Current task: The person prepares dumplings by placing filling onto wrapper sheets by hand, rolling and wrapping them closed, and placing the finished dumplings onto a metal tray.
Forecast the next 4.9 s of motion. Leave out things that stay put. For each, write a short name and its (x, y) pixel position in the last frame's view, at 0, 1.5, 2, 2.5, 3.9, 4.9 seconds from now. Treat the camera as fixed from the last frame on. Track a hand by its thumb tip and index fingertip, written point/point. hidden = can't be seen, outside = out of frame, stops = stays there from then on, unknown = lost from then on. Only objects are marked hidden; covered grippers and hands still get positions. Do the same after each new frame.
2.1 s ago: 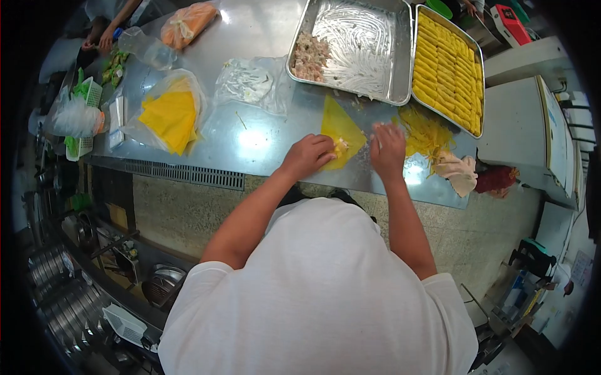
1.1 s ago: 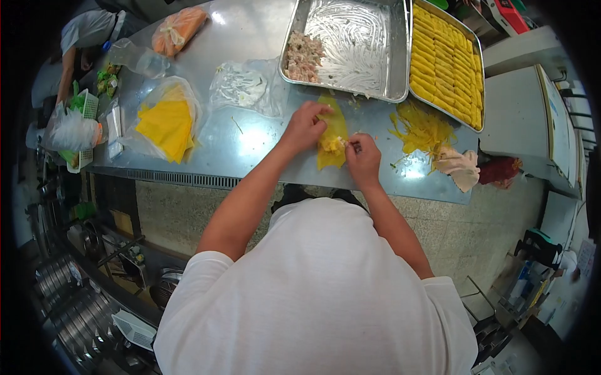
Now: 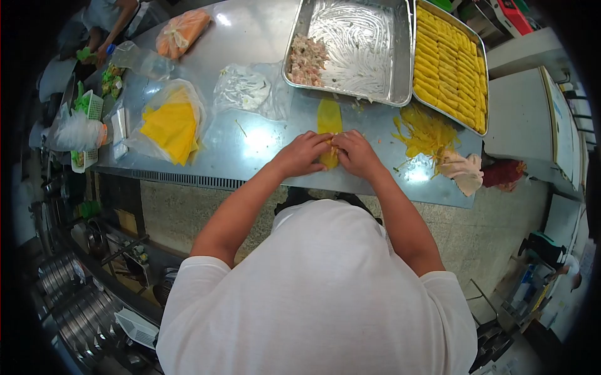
yellow dumpling wrapper: (330, 137) (329, 144) (330, 138) (330, 130) (314, 153) (316, 155)
left hand: (323, 163)/(330, 147) (328, 157)/(326, 149) (328, 145)/(327, 139) (327, 136)/(325, 128) (307, 161)/(309, 148) (306, 162)/(306, 153)
right hand: (340, 151)/(334, 142) (334, 158)/(333, 146) (335, 147)/(332, 138) (336, 140)/(334, 130) (291, 113)/(281, 109) (339, 147)/(324, 139)

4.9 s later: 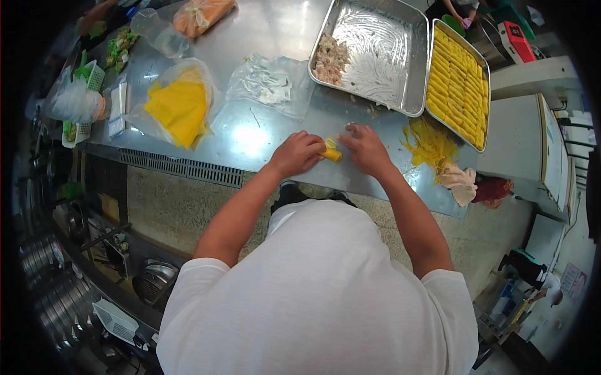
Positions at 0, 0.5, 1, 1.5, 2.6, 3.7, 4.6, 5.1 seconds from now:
yellow dumpling wrapper: (331, 153) (330, 149) (333, 140) (440, 151) (472, 68) hidden hidden hidden
yellow dumpling wrapper: hidden hidden hidden hidden hidden (176, 109) (328, 143) (342, 150)
left hand: (319, 159)/(321, 150) (324, 153)/(325, 144) (331, 134)/(330, 129) (369, 145)/(370, 133) (373, 135)/(366, 135) (189, 109)/(193, 111) (342, 174)/(344, 162) (353, 158)/(355, 149)
right hand: (353, 148)/(339, 138) (338, 159)/(332, 149) (337, 146)/(335, 137) (440, 162)/(437, 150) (472, 73)/(472, 59) (188, 120)/(186, 117) (358, 144)/(356, 142) (375, 136)/(377, 136)

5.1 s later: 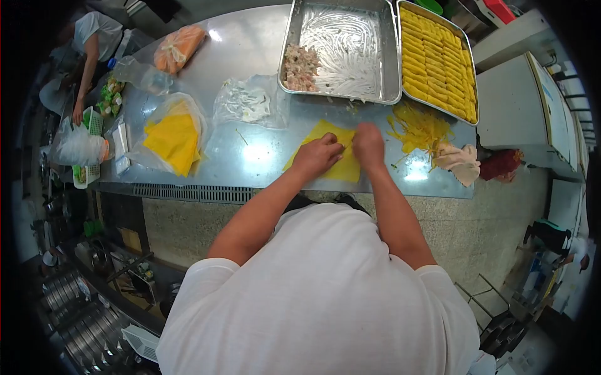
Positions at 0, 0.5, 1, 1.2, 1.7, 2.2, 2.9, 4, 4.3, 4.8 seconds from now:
yellow dumpling wrapper: (328, 152) (323, 147) (320, 148) (319, 147) (320, 147) (317, 133) (320, 134) (321, 144) (325, 138) (327, 139)
portion of minced meat filling: hidden hidden hidden hidden hidden hidden (292, 84) (323, 123) (314, 151) (320, 156)
left hand: (339, 158)/(340, 149) (340, 155)/(341, 147) (341, 148)/(342, 141) (340, 147)/(340, 141) (339, 142)/(338, 140) (335, 159)/(341, 150) (337, 171)/(344, 159) (320, 175)/(327, 166) (316, 159)/(313, 148) (319, 161)/(315, 154)
right hand: (359, 131)/(360, 131) (431, 125)/(430, 117) (354, 142)/(357, 136) (349, 140)/(351, 135) (389, 121)/(388, 120) (434, 132)/(434, 133) (295, 98)/(291, 85) (320, 131)/(320, 119) (319, 155)/(317, 146) (324, 162)/(321, 154)

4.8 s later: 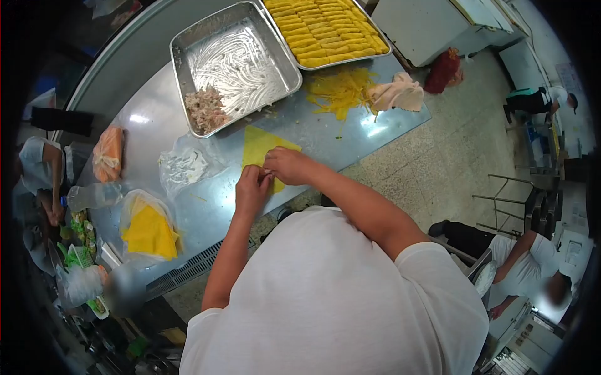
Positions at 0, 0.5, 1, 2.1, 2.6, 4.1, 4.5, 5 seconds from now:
left hand: (269, 177)/(263, 174) (272, 174)/(263, 168) (273, 174)/(266, 163) (264, 172)/(261, 160) (248, 181)/(241, 180) (266, 154)/(261, 140) (255, 145)/(256, 132) (271, 175)/(267, 160)
right hand: (274, 175)/(267, 170) (277, 166)/(268, 164) (282, 161)/(272, 159) (283, 147)/(282, 146) (270, 146)/(258, 140) (289, 155)/(285, 150) (277, 166)/(271, 161) (276, 162)/(271, 157)

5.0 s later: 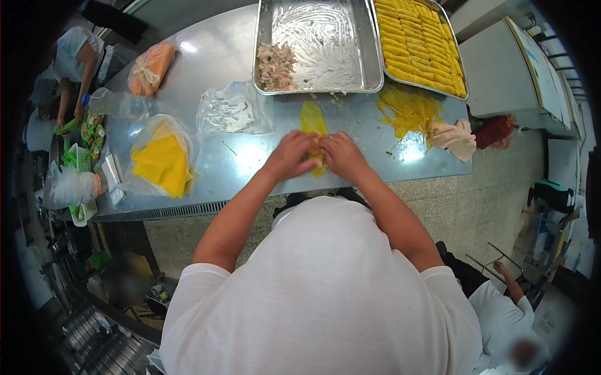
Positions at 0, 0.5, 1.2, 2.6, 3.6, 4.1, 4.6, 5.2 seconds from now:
yellow dumpling wrapper: (315, 139) (315, 134) (313, 131) (310, 119) (300, 159) (301, 157) (305, 150) (305, 152)
left hand: (315, 160)/(318, 144) (315, 156)/(314, 142) (313, 147)/(313, 137) (309, 130)/(308, 118) (300, 161)/(298, 150) stops
right hand: (324, 150)/(322, 142) (324, 148)/(320, 138) (320, 141)/(320, 136) (317, 127)/(312, 118) (259, 129)/(251, 123) (265, 130)/(252, 123) (317, 139)/(306, 134) (305, 131)/(288, 120)

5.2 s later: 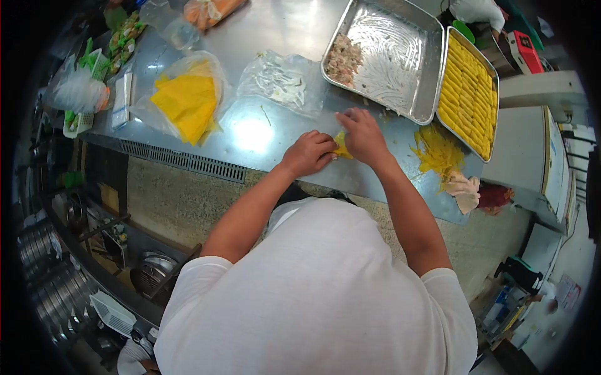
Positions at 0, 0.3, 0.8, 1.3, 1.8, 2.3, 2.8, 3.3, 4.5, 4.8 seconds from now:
yellow dumpling wrapper: (342, 150) (337, 151) (342, 150) (343, 150) (341, 148) (342, 135) (383, 153) (474, 72) hidden hidden
left hand: (332, 157)/(335, 149) (331, 158)/(337, 147) (332, 157)/(334, 149) (333, 156)/(334, 149) (335, 153)/(336, 144) (339, 134)/(341, 127) (361, 135)/(361, 127) (380, 146)/(378, 140) (420, 191)/(420, 191) (399, 261)/(399, 263)
right hand: (350, 131)/(339, 114) (309, 112)/(297, 99) (334, 117)/(324, 108) (363, 152)/(351, 141) (353, 156)/(348, 145) (348, 142)/(344, 129) (389, 163)/(385, 153) (475, 80)/(475, 69) (427, 209)/(437, 197) (391, 278)/(408, 274)

